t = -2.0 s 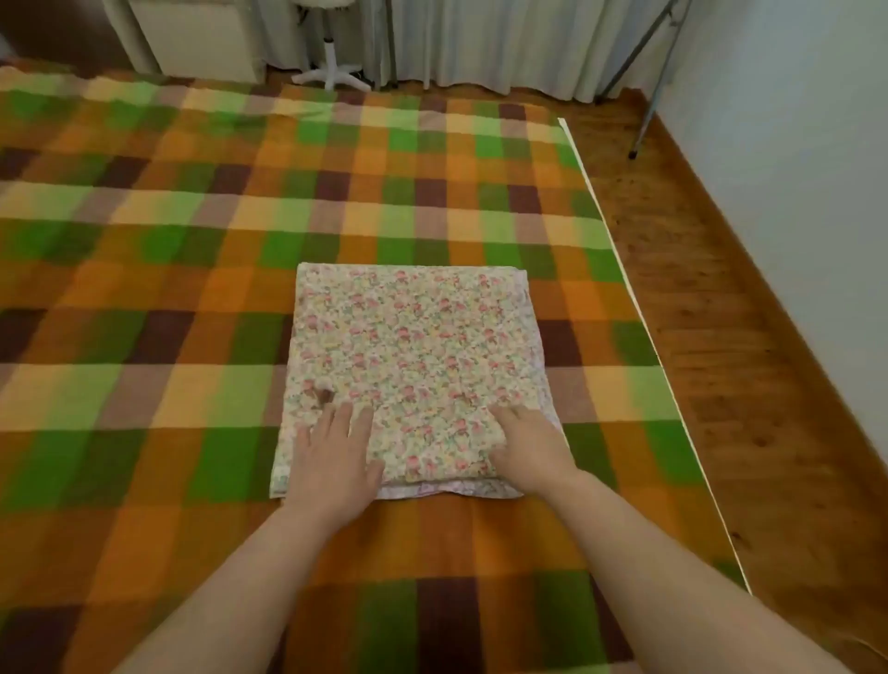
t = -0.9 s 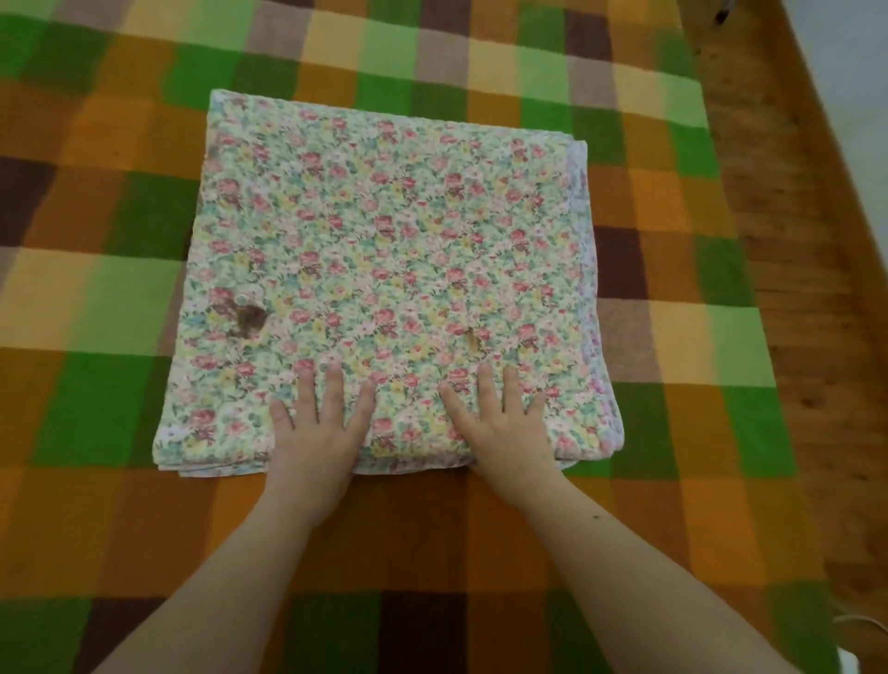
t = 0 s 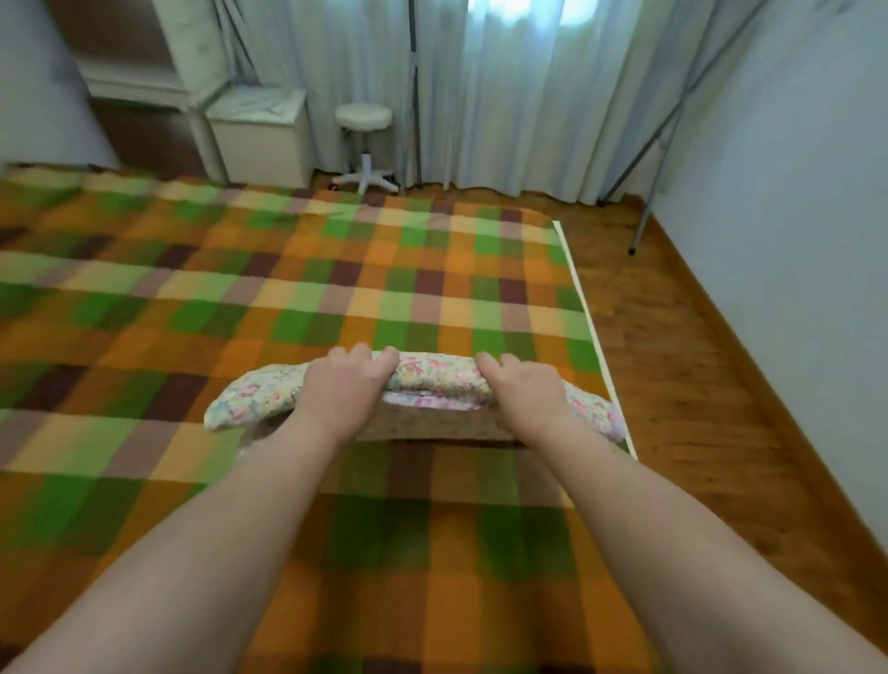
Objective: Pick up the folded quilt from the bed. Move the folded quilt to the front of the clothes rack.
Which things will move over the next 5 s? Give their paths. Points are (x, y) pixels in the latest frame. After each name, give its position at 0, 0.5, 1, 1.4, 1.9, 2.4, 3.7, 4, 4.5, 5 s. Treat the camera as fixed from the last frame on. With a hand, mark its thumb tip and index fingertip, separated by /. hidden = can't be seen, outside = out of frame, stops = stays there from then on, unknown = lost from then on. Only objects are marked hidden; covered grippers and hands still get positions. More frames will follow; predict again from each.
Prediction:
floral quilt: (423, 393) (526, 405) (695, 443) outside outside outside outside (865, 114) (798, 86) (735, 61)
left hand: (357, 374)/(382, 344) (425, 273)/(468, 231) (643, 223)/(709, 160) outside outside outside outside outside outside outside
right hand: (500, 385)/(480, 357) (677, 320)/(643, 269) outside outside outside outside outside outside (886, 4)/outside outside

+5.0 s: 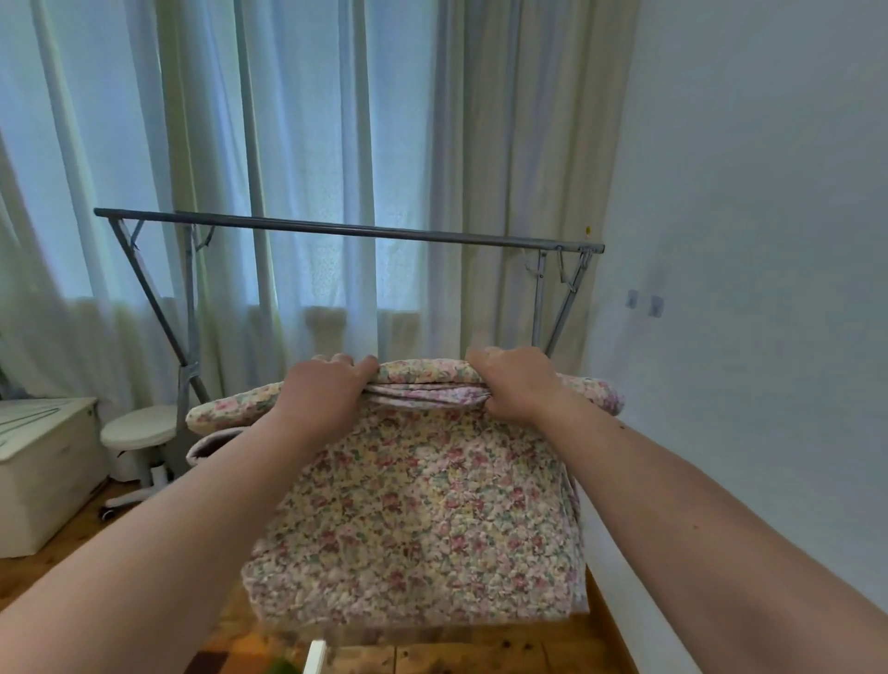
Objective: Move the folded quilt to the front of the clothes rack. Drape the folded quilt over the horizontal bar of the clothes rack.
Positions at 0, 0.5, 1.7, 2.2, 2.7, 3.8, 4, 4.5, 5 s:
floral quilt: (419, 493) (386, 364) (385, 303) (372, 273) (382, 265) (400, 254) (400, 263) (394, 266) (394, 265)
left hand: (354, 385)/(367, 366) (349, 304)/(347, 292) (365, 260)/(350, 252) (362, 233)/(345, 222) (370, 219)/(351, 212) (388, 201)/(368, 195) (388, 208)/(369, 204) (389, 213)/(371, 214) (368, 209)/(366, 214)
right hand: (496, 384)/(478, 364) (444, 310)/(433, 290) (421, 265)/(415, 245) (405, 245)/(410, 219) (403, 220)/(424, 214) (418, 203)/(437, 206) (417, 210)/(435, 213) (393, 249)/(404, 221) (399, 249)/(405, 223)

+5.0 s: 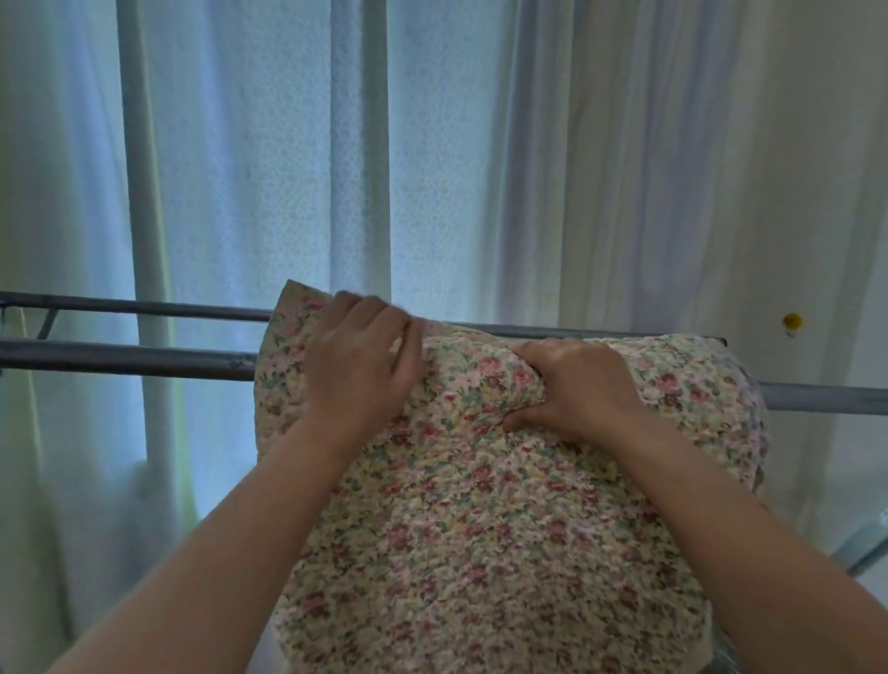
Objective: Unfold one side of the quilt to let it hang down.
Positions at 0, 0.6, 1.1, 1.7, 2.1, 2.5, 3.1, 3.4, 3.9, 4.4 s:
floral quilt: (493, 500) (499, 524) (461, 486) (491, 485) (475, 488) (471, 489) (491, 480) (482, 489) (480, 492) (493, 510)
left hand: (409, 316)/(399, 330) (296, 410)/(304, 434) (336, 265)/(331, 304) (369, 306)/(346, 313) (363, 309)/(348, 317) (343, 300)/(337, 312) (314, 300)/(304, 302) (332, 297)/(319, 320) (338, 294)/(320, 329) (309, 405)/(248, 387)
right hand: (494, 428)/(502, 344) (492, 429)/(500, 346) (518, 406)/(544, 330) (567, 350)/(571, 342) (657, 431)/(689, 403) (716, 463)/(751, 458) (654, 326)/(664, 335) (640, 322)/(661, 366) (574, 397)/(597, 357) (580, 390)/(601, 355)

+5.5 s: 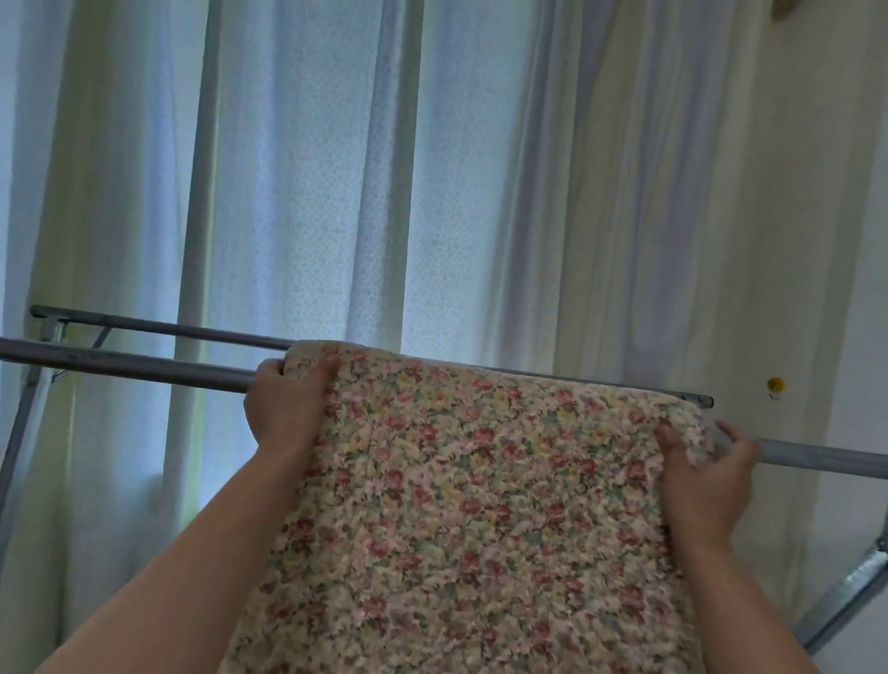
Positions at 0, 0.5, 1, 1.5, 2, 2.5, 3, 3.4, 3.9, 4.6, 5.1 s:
floral quilt: (479, 521) (479, 523) (480, 530) (480, 544) (484, 536) (471, 541) (473, 548) (462, 557) (483, 554) (487, 588) (470, 615)
left hand: (334, 347)/(303, 362) (333, 342)/(317, 349) (338, 381)/(325, 360) (327, 391)/(314, 440) (331, 340)/(280, 351) (331, 345)/(292, 359) (310, 413)/(288, 404) (362, 423)/(360, 428) (404, 452)/(389, 456) (418, 424)/(391, 429) (417, 396)/(442, 419)
right hand: (664, 421)/(712, 420) (665, 394)/(668, 407) (660, 423)/(664, 406) (674, 458)/(699, 467) (677, 408)/(675, 414) (520, 393)/(526, 379) (417, 398)/(443, 372) (413, 401)/(430, 368) (430, 417)/(437, 383) (479, 508)/(452, 451) (451, 554)/(480, 459)

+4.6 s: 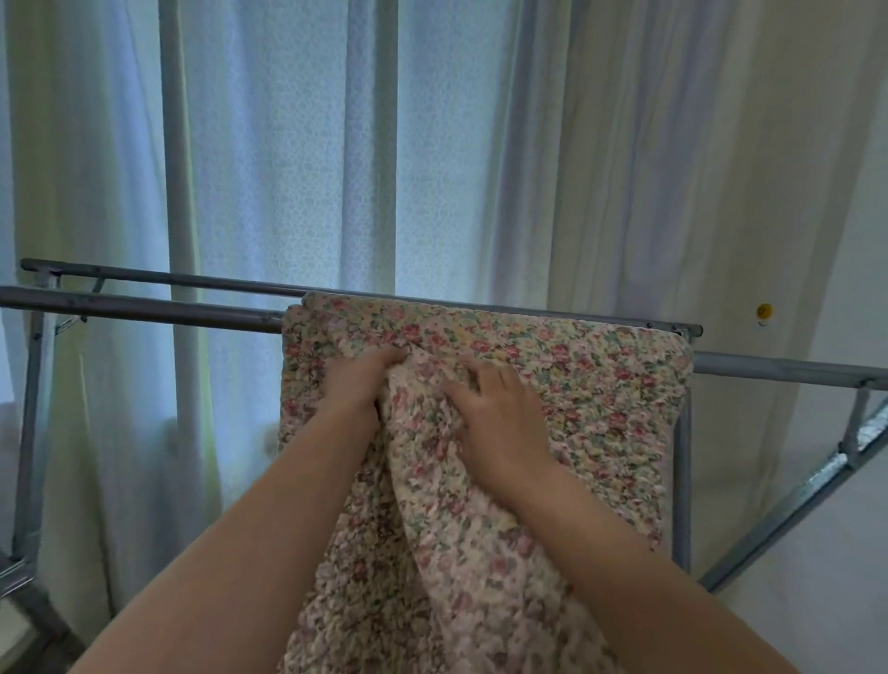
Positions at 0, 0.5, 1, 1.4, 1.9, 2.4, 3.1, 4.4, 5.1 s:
floral quilt: (479, 493) (463, 514) (491, 501) (504, 486) (525, 468) (516, 420) (482, 424) (456, 452) (464, 468)
left hand: (410, 354)/(386, 361) (407, 326)/(432, 347) (469, 478)/(521, 377) (493, 385)/(535, 355) (520, 344)/(515, 328) (531, 321)/(493, 325) (497, 296)/(461, 301) (344, 327)/(309, 349) (343, 381)/(313, 401)
right hand: (470, 426)/(443, 377) (445, 467)/(470, 383) (531, 433)/(512, 411) (544, 386)/(541, 354) (561, 453)/(619, 360) (673, 289)/(661, 255) (511, 372)/(511, 278) (609, 349)/(650, 342) (602, 418)/(638, 396)

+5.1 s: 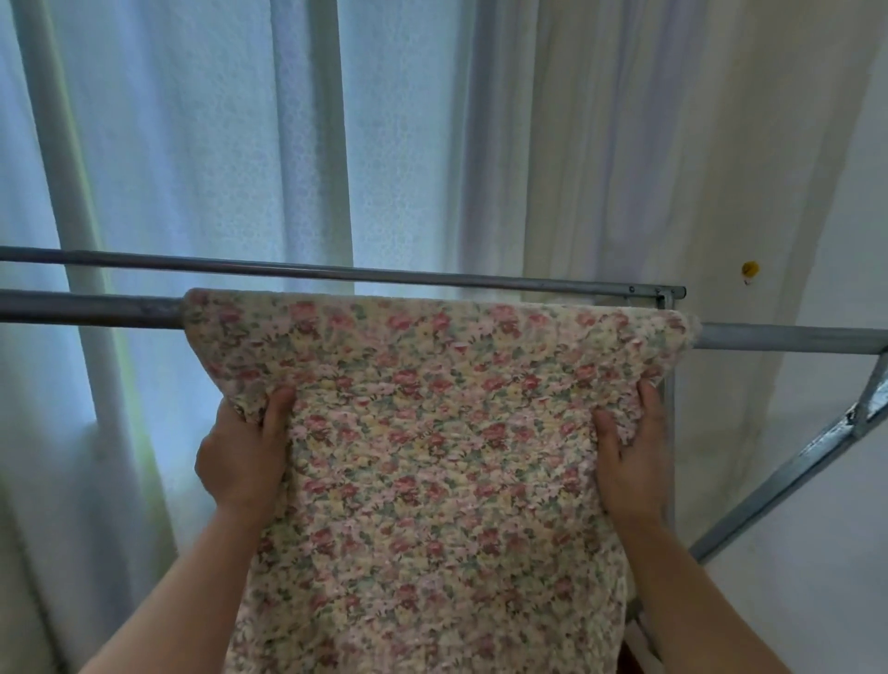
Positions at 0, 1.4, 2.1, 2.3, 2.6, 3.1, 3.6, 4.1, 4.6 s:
floral quilt: (441, 479) (452, 478) (470, 498) (475, 502) (476, 497) (473, 502) (476, 511) (477, 514) (507, 505)
left hand: (282, 382)/(247, 407) (242, 331)/(254, 373) (292, 443)/(280, 474) (268, 367)/(259, 397) (252, 295)/(261, 345) (264, 362)/(270, 405) (277, 352)/(299, 369) (300, 361)/(310, 377) (327, 350)/(333, 365)
right hand: (603, 408)/(643, 378) (646, 356)/(642, 364) (625, 440)/(652, 437) (683, 373)/(678, 384) (687, 328)/(674, 362) (671, 399)/(654, 417) (659, 382)/(664, 417) (672, 374)/(670, 404) (708, 381)/(699, 399)

